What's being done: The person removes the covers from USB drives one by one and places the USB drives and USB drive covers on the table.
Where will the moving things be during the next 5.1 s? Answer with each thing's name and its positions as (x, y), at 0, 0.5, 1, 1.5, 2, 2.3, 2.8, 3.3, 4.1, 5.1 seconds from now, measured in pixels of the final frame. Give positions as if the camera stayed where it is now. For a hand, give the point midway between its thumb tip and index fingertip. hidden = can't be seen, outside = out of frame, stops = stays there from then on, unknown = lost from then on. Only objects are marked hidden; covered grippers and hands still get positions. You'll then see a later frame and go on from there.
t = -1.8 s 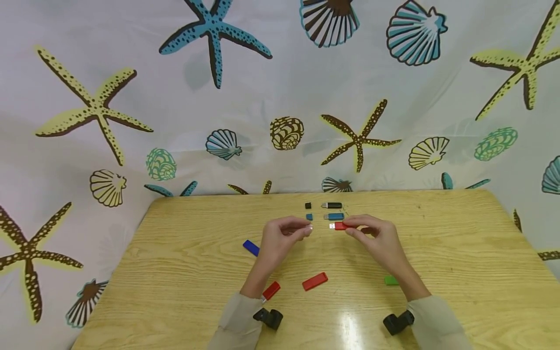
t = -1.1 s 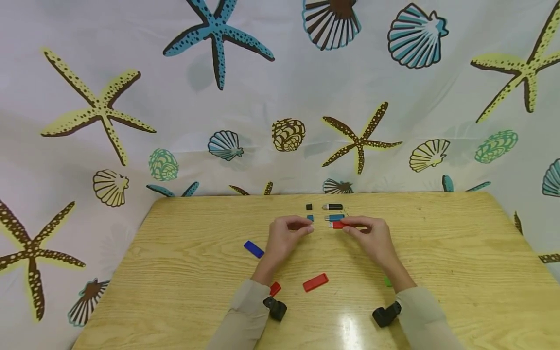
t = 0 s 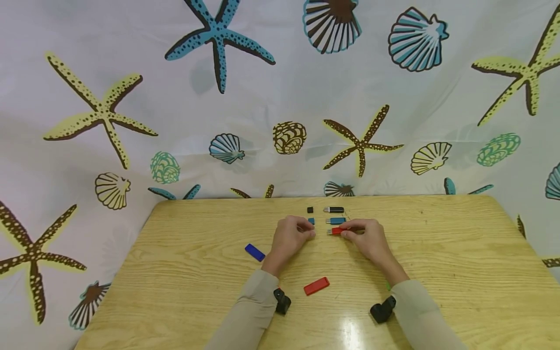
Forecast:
left hand: (297, 224) (298, 225) (297, 225) (297, 224) (296, 224) (293, 224) (280, 229) (266, 232) (243, 235) (242, 247)
right hand: (320, 224) (320, 224) (321, 225) (321, 224) (321, 224) (320, 226) (319, 228) (315, 230) (307, 235) (285, 250)

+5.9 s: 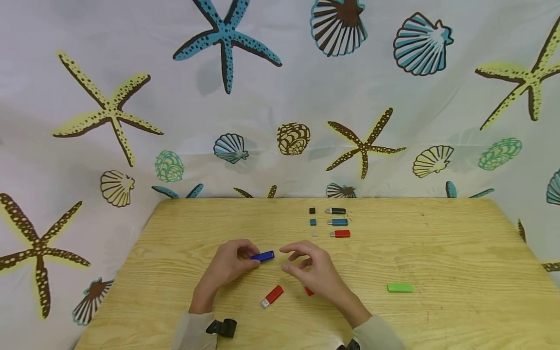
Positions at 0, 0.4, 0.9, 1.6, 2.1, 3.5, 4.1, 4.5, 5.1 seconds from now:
dark blue USB drive: (265, 256) (269, 251) (276, 249) (282, 245) (294, 248) (324, 258) (327, 260) (327, 260) (346, 249)
dark blue USB cover: (255, 258) (259, 253) (264, 248) (271, 243) (281, 246) (311, 256) (314, 259) (314, 259) (289, 248)
left hand: (248, 250) (252, 246) (256, 243) (263, 237) (271, 238) (298, 248) (302, 251) (301, 252) (278, 242)
right hand: (267, 249) (262, 243) (261, 241) (270, 239) (278, 241) (305, 250) (310, 253) (310, 254) (331, 246)

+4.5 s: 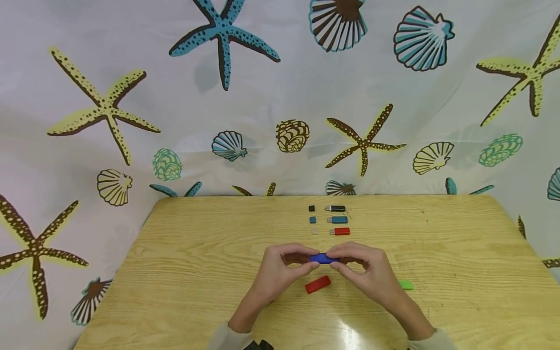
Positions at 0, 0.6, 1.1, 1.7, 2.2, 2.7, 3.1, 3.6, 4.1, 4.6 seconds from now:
dark blue USB drive: (326, 259) (346, 247) (353, 242) (349, 239) (346, 237) (345, 237) stops
dark blue USB cover: (313, 258) (289, 247) (293, 244) (302, 243) (310, 240) (313, 239) stops
left hand: (301, 250) (278, 240) (281, 237) (288, 237) (294, 233) (298, 232) stops
right hand: (310, 253) (331, 244) (336, 239) (332, 234) (329, 231) (328, 230) (325, 231) stops

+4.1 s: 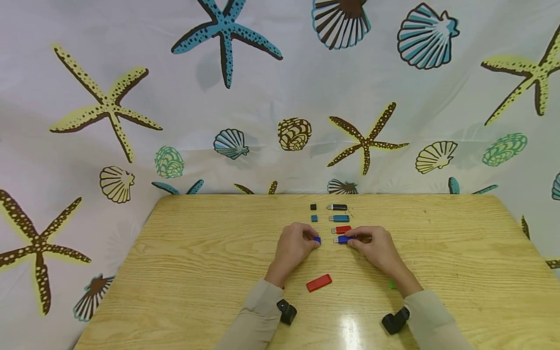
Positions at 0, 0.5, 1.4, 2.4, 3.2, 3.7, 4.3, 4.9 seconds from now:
green USB drive: (399, 285) (399, 285) (399, 285) (399, 285) (399, 285) (399, 285) (407, 287) (413, 285)
left hand: (301, 233) (301, 233) (299, 235) (318, 246) (339, 258) (349, 262) (363, 268) (373, 268)
right hand: (325, 232) (326, 233) (328, 232) (348, 248) (373, 265) (380, 274) (381, 278) (388, 277)

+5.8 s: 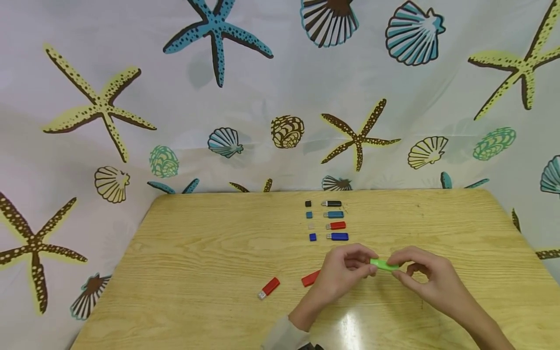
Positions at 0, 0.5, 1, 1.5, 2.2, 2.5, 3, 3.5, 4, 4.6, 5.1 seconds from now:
green USB drive: (387, 266) (375, 261) (361, 255) (344, 246) (331, 245) (330, 247) (329, 248) (341, 240) (343, 239) (340, 244) (341, 244)
green USB cover: (374, 262) (362, 258) (347, 253) (330, 245) (319, 244) (318, 246) (317, 247) (305, 239) (306, 242) (311, 247) (314, 246)
left hand: (354, 254) (343, 250) (329, 245) (314, 238) (304, 237) (303, 240) (302, 240) (289, 233) (291, 234) (295, 239) (299, 239)
right hand: (365, 258) (352, 253) (339, 247) (324, 239) (314, 238) (314, 240) (314, 241) (326, 236) stops

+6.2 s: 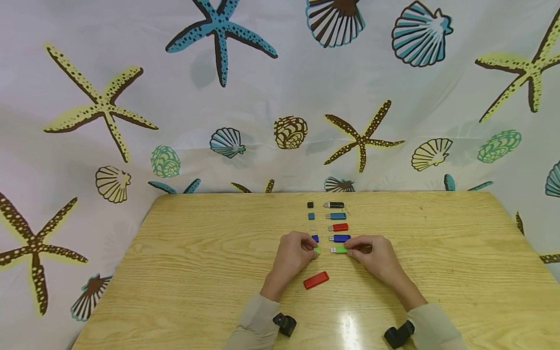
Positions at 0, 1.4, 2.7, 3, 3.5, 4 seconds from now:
red USB drive with red cover: (316, 280) (316, 280) (317, 279) (318, 277) (320, 270) (322, 266)
left hand: (299, 243) (298, 250) (296, 267) (298, 266) (298, 260) (300, 255)
right hand: (324, 241) (312, 258) (303, 269) (306, 267) (310, 263) (309, 258)

